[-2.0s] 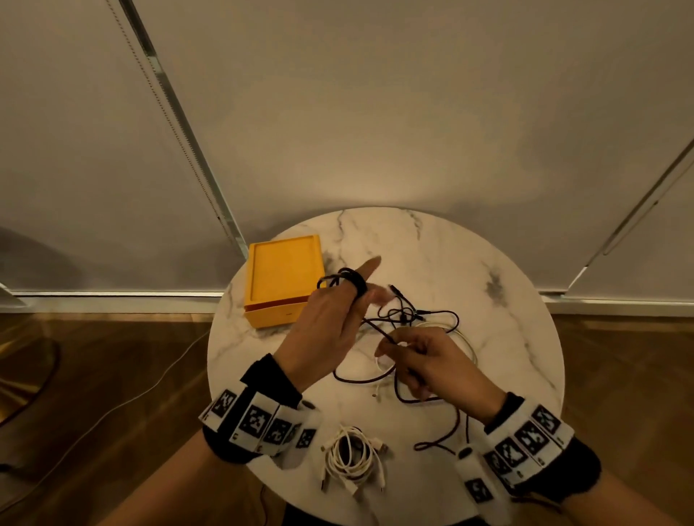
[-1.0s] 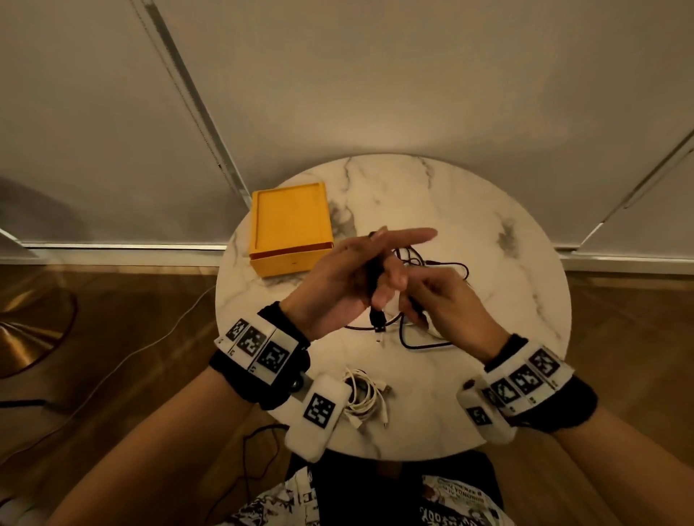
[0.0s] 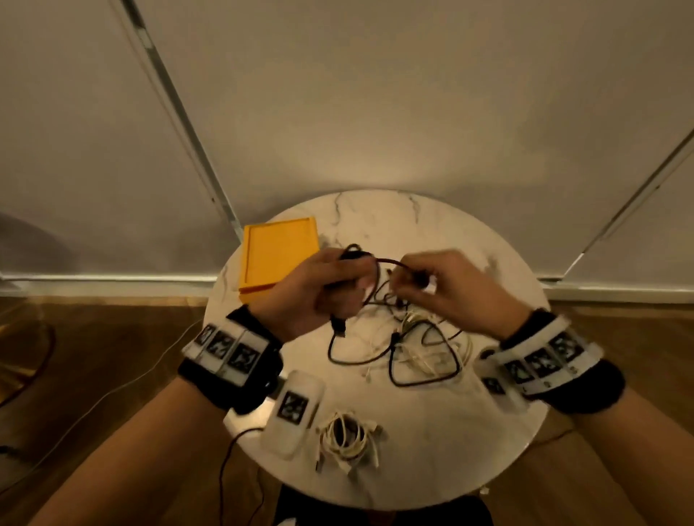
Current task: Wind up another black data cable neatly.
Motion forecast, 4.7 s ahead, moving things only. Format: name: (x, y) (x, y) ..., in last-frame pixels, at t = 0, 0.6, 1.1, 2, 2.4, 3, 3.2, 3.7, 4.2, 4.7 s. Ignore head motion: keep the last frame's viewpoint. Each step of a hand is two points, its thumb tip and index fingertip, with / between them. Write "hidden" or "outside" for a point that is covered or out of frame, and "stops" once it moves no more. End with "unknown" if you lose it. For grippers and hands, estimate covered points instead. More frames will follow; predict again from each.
black USB data cable: (360, 264) (282, 242) (283, 242) (358, 322) (326, 289) (371, 340) (359, 322) (346, 305) (357, 310) (374, 316)
left hand: (382, 258)/(363, 288) (258, 211)/(283, 201) (253, 202)/(293, 188) (357, 296)/(381, 329) (342, 286)/(358, 288) (390, 332)/(394, 375) (362, 306)/(359, 351) (332, 273)/(338, 312) (377, 303)/(378, 325) (400, 290)/(400, 339)
right hand: (396, 289)/(399, 292) (450, 314)/(440, 321) (460, 302)/(445, 299) (374, 287)/(360, 283) (357, 350)/(354, 354) (375, 330)/(352, 324) (369, 337)/(358, 334) (386, 309)/(369, 315) (380, 370)/(373, 366) (400, 300)/(402, 312)

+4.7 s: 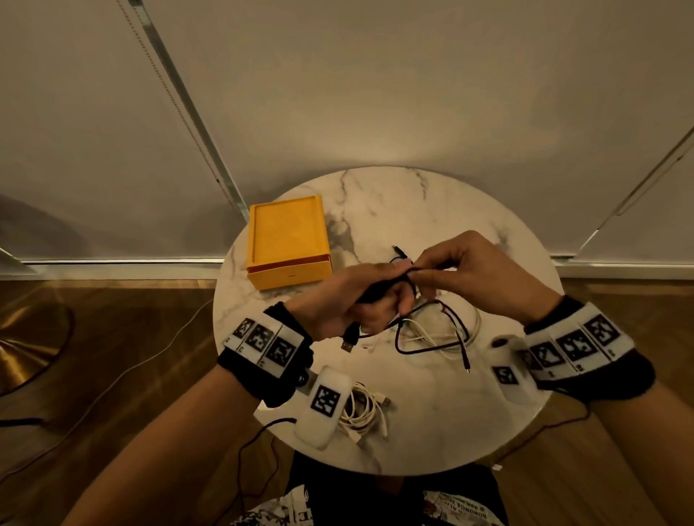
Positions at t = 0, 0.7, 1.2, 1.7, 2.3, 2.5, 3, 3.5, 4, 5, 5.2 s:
black USB data cable: (382, 290) (306, 181) (293, 234) (335, 291) (358, 287) (347, 280) (347, 291) (356, 312) (349, 313) (344, 289) (358, 284)
left hand: (408, 263)/(408, 311) (303, 158)/(321, 144) (258, 182)/(334, 172) (350, 295)/(342, 311) (372, 259)/(389, 280) (355, 257)/(378, 249) (365, 290)/(373, 290) (371, 297)/(372, 334) (349, 287)/(370, 319) (345, 266)/(367, 261) (372, 281)/(384, 275)
right hand: (408, 274)/(410, 285) (396, 303)/(399, 322) (368, 410)/(396, 432) (418, 318)/(435, 338) (388, 292)/(380, 316) (364, 320)/(359, 333) (349, 330)/(348, 353) (379, 294)/(361, 256) (372, 291)/(371, 297) (356, 335)/(349, 349) (363, 320)/(361, 346)

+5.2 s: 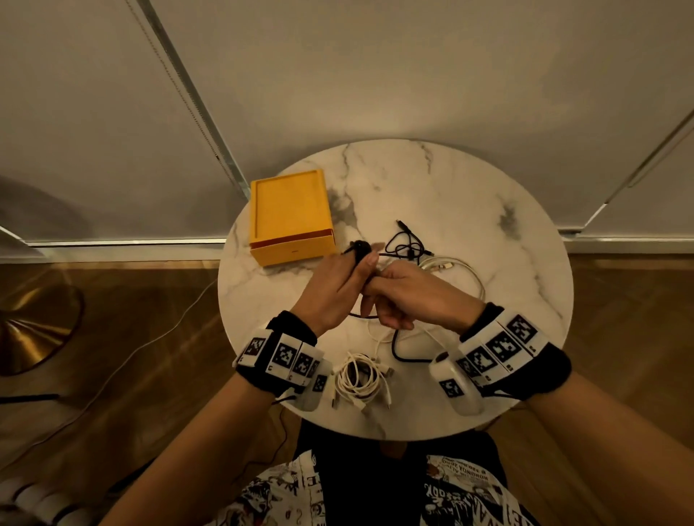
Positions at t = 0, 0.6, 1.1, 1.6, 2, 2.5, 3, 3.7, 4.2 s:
black USB data cable: (360, 254) (348, 281) (358, 300) (362, 297) (361, 294) (368, 305) (366, 301) (367, 293) (362, 318)
left hand: (374, 249)/(387, 245) (341, 245)/(360, 295) (341, 251)/(352, 289) (346, 304)/(350, 290) (370, 314)/(365, 291) (357, 312)/(353, 311) (368, 300)/(369, 299) (360, 296)/(365, 292) (358, 339)/(361, 320)
right hand: (366, 289)/(364, 314) (360, 289)/(345, 271) (359, 287)/(356, 282) (372, 280)/(368, 279) (368, 272)/(358, 277) (370, 276)/(372, 299) (372, 275)/(364, 269) (376, 272)/(368, 266) (371, 292)/(362, 289)

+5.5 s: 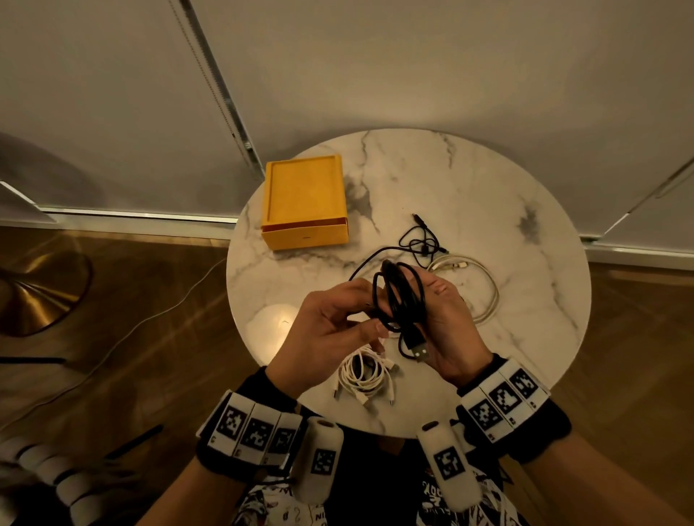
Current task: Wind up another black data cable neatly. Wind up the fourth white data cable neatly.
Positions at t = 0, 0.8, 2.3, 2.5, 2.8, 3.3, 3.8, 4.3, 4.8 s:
black USB data cable: (399, 302) (400, 304) (366, 365) (366, 365) (364, 365) (362, 369) (363, 364) (351, 341) (333, 329)
bundle of coiled white cables: (364, 373) (364, 373) (364, 373) (364, 373) (364, 373) (371, 386) (367, 359) (354, 350) (346, 341)
thin white data cable: (415, 314) (415, 314) (415, 314) (415, 314) (415, 314) (415, 314) (415, 314) (415, 314) (415, 298)
left hand: (386, 323)/(395, 312) (393, 319)/(391, 317) (360, 363)/(343, 376) (361, 364)/(342, 365) (363, 360)/(345, 338) (364, 375)/(354, 355) (364, 372)/(357, 350) (355, 333)/(349, 332) (342, 316)/(336, 300)
right hand: (394, 281)/(383, 274) (392, 289)/(371, 290) (374, 360)/(376, 351) (372, 362)/(372, 347) (370, 358)/(375, 348) (368, 367)/(382, 359) (370, 366)/(375, 357) (364, 344)/(372, 337) (417, 331)/(414, 330)

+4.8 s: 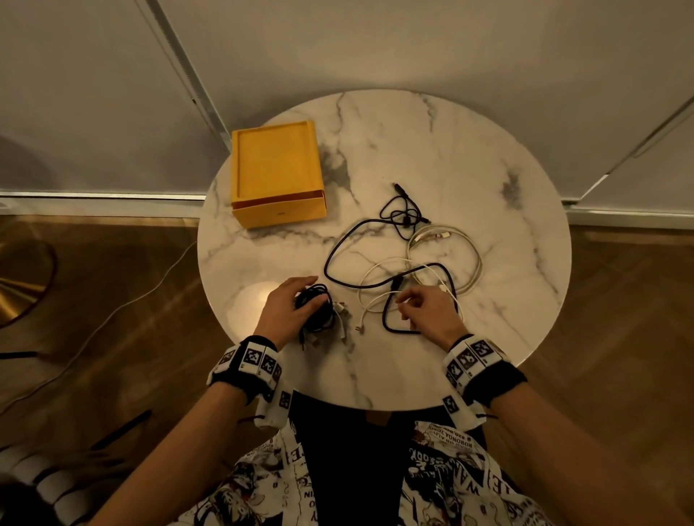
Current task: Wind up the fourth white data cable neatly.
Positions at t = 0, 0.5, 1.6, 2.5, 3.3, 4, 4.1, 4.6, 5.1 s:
thin white data cable: (396, 284) (384, 287) (393, 119) (390, 216) (455, 75) (364, 62) (398, 84) (483, 100) (479, 133)
knotted black data cable: (390, 258) (390, 258) (411, 247) (485, 219) (429, 222) (471, 203) (497, 168) stops
left hand: (323, 294)/(316, 278) (330, 282)/(328, 269) (329, 77)/(339, 103) (367, 182)/(389, 187) (420, 48)/(439, 90) (360, 29)/(369, 70) (408, 65)/(405, 112) (383, 222)/(376, 237) (336, 200)/(306, 231)
right hand: (401, 305)/(398, 304) (392, 300)/(393, 299) (464, 251)/(464, 260) (501, 145)/(500, 131) (430, 232)/(428, 249) (470, 167)/(499, 106) (465, 112)/outside (514, 79)/(504, 75) (556, 124)/(549, 133)

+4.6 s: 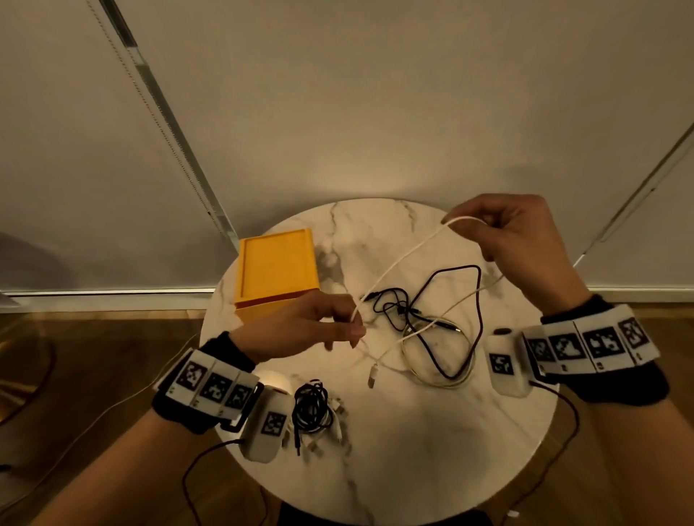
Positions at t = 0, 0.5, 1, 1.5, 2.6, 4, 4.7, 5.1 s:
thin white data cable: (434, 233) (439, 252) (379, 283) (375, 250) (407, 256) (389, 264) (369, 218) (324, 212)
left hand: (363, 331)/(358, 344) (325, 309)/(300, 336) (331, 257)/(335, 282) (360, 265)/(349, 300) (394, 280)/(384, 322) (382, 278)/(380, 319) (368, 183)/(415, 178) (337, 222)/(331, 232)
right hand: (454, 219)/(446, 217) (497, 245)/(493, 251) (421, 286)/(430, 214) (392, 245)/(386, 253) (398, 256)/(403, 256) (379, 266)/(379, 266) (352, 256)/(360, 281) (351, 280)/(347, 283)

